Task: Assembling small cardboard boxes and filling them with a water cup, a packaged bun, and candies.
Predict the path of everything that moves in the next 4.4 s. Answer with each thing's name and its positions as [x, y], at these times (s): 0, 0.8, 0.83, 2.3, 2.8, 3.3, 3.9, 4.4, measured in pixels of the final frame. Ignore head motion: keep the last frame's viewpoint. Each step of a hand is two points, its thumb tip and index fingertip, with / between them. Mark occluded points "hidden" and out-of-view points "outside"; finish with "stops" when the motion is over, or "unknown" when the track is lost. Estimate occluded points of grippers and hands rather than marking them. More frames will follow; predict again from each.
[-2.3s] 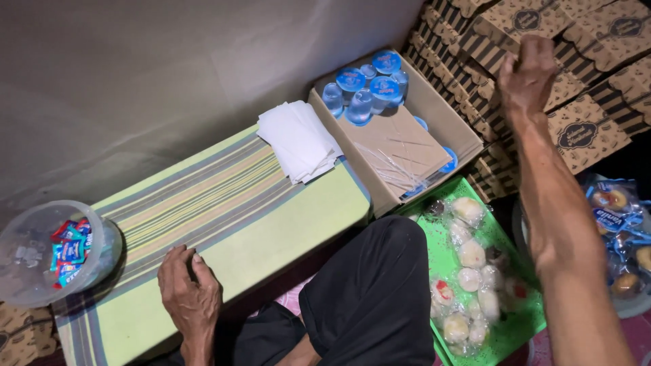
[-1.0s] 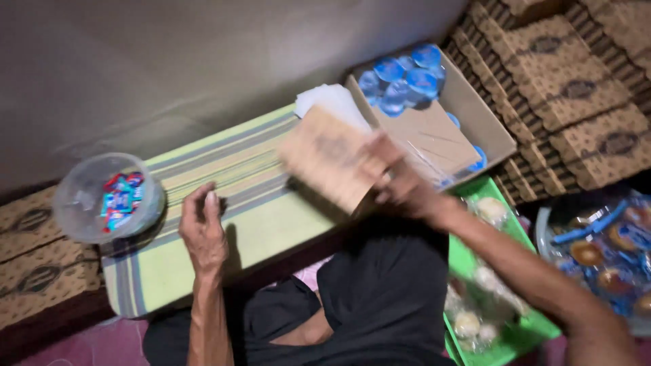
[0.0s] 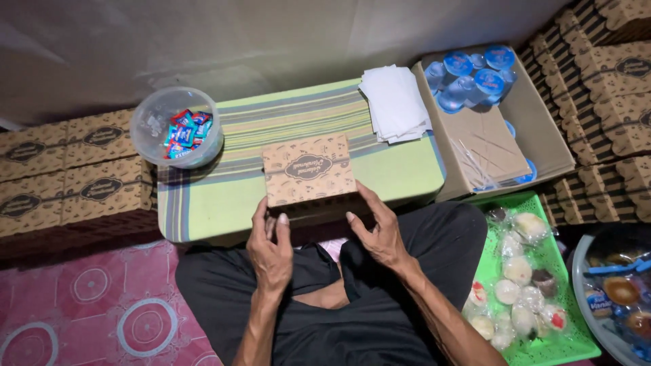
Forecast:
brown patterned cardboard snack box: [309, 173] [317, 176] [317, 176] [326, 176] [327, 171] [322, 172] [320, 170] [317, 152]
left hand: [284, 217]/[266, 196] [292, 222]/[267, 200] [291, 221]/[266, 200] [271, 170]/[248, 149] [309, 215]/[289, 193] [293, 207]/[278, 189] [276, 189]/[262, 157] [273, 138]/[255, 108]
right hand: [350, 216]/[353, 182] [360, 201]/[372, 175] [362, 199]/[373, 175] [336, 239]/[342, 213] [365, 196]/[378, 175] [366, 196]/[378, 175] [371, 170]/[385, 144] [356, 113]/[370, 68]

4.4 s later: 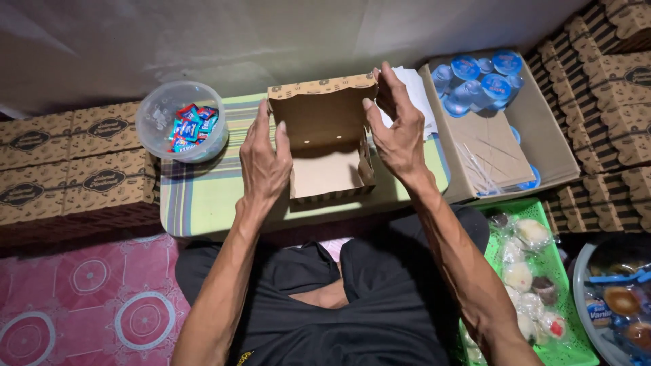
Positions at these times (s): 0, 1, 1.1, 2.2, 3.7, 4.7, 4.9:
left hand: [281, 131]/[264, 100] [272, 102]/[269, 83] [272, 100]/[269, 83] [286, 146]/[272, 128] [288, 144]/[280, 132] stops
right hand: [367, 109]/[384, 64] [375, 77]/[371, 65] [375, 77]/[370, 66] [360, 146]/[363, 147] [454, 203]/[454, 192] [468, 99]/[481, 78] [461, 100]/[472, 76]

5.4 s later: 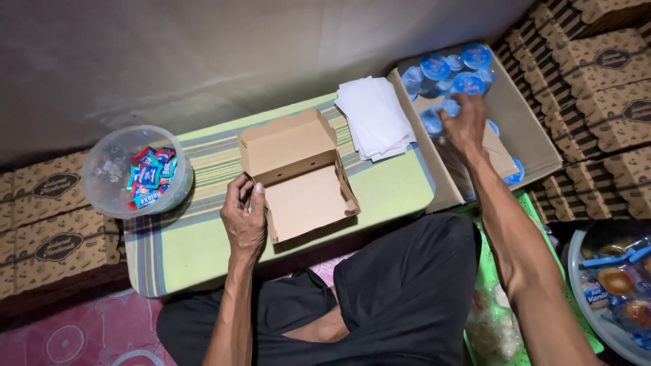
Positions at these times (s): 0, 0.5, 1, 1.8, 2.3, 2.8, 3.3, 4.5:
clear water cup with blue lid: [439, 116] [485, 159] [394, 209] [318, 229] [306, 204] [320, 202] [321, 205] [325, 204]
left hand: [260, 186]/[253, 173] [247, 190]/[243, 175] [324, 232]/[332, 219] [300, 220]/[326, 222] [305, 191]/[305, 203] [321, 201]/[306, 194] [318, 208]/[304, 193] [236, 212]/[240, 200]
right hand: [440, 113]/[453, 97] [512, 125]/[497, 130] [394, 162]/[379, 183] [355, 231]/[352, 212] [332, 217]/[327, 223] [337, 214]/[338, 219] [338, 218]/[337, 218] [459, 166]/[463, 159]

